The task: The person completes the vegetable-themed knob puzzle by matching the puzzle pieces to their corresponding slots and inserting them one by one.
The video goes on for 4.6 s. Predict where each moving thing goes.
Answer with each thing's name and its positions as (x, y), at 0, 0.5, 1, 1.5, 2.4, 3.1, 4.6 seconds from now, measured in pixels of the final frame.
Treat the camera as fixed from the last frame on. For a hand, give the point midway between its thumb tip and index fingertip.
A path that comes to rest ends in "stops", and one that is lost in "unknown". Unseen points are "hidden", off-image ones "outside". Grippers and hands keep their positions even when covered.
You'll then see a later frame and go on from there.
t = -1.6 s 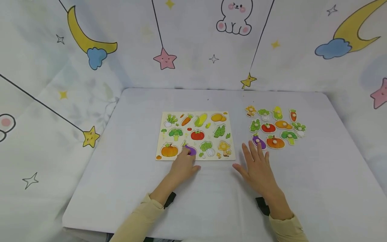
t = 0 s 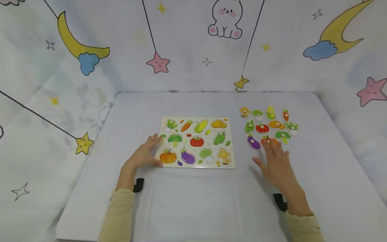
white radish puzzle piece: (292, 129) (292, 129) (292, 129) (292, 129) (291, 127) (281, 117) (168, 126)
right hand: (260, 151) (264, 149) (283, 138) (301, 125) (295, 129) (280, 117) (169, 126)

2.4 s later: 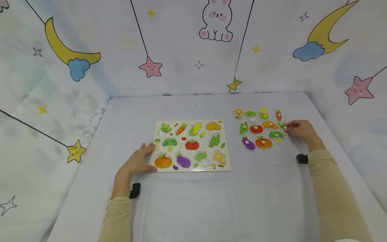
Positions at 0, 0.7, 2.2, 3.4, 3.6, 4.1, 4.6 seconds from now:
white radish puzzle piece: (284, 127) (273, 117) (163, 130) stops
right hand: (288, 128) (273, 118) (164, 130) (164, 131) (164, 130) (192, 128) (264, 127)

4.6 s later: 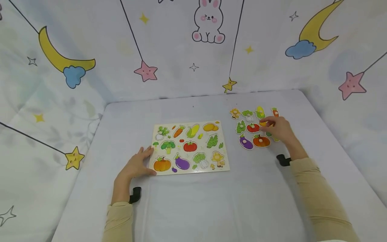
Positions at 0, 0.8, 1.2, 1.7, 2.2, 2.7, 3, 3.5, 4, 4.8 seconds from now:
green broccoli puzzle piece: (273, 136) (273, 136) (274, 134) (273, 128) (231, 127) (172, 141) (165, 145) stops
right hand: (261, 126) (275, 134) (275, 134) (274, 129) (232, 128) (174, 141) (167, 146) (167, 147) (168, 146) (241, 133)

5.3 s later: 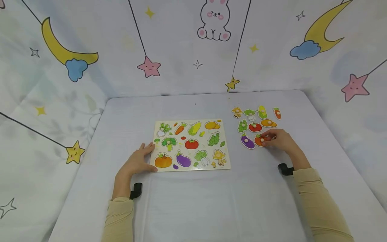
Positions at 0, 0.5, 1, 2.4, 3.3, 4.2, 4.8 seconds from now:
orange pumpkin puzzle piece: (262, 141) (263, 140) (263, 140) (161, 159) stops
right hand: (263, 140) (263, 141) (264, 141) (163, 160) (162, 162) (236, 136) (246, 140)

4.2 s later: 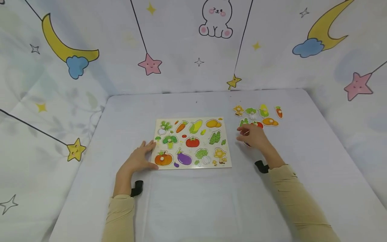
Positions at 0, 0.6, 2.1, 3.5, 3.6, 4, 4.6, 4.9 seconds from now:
purple eggplant puzzle piece: (249, 140) (249, 140) (185, 156) stops
right hand: (238, 135) (248, 139) (185, 155) (182, 159) (183, 157) (225, 134) (273, 119) (271, 121)

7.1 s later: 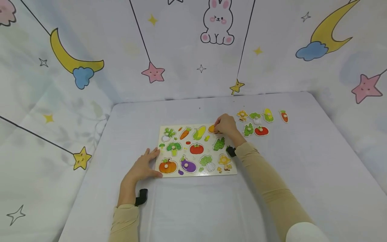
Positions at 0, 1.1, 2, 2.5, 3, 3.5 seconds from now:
red tomato puzzle piece: (261, 130) (261, 130) (261, 130) (261, 130) (261, 129) (222, 135)
right hand: (216, 128) (220, 126) (264, 128) (262, 129) (261, 128) (222, 135)

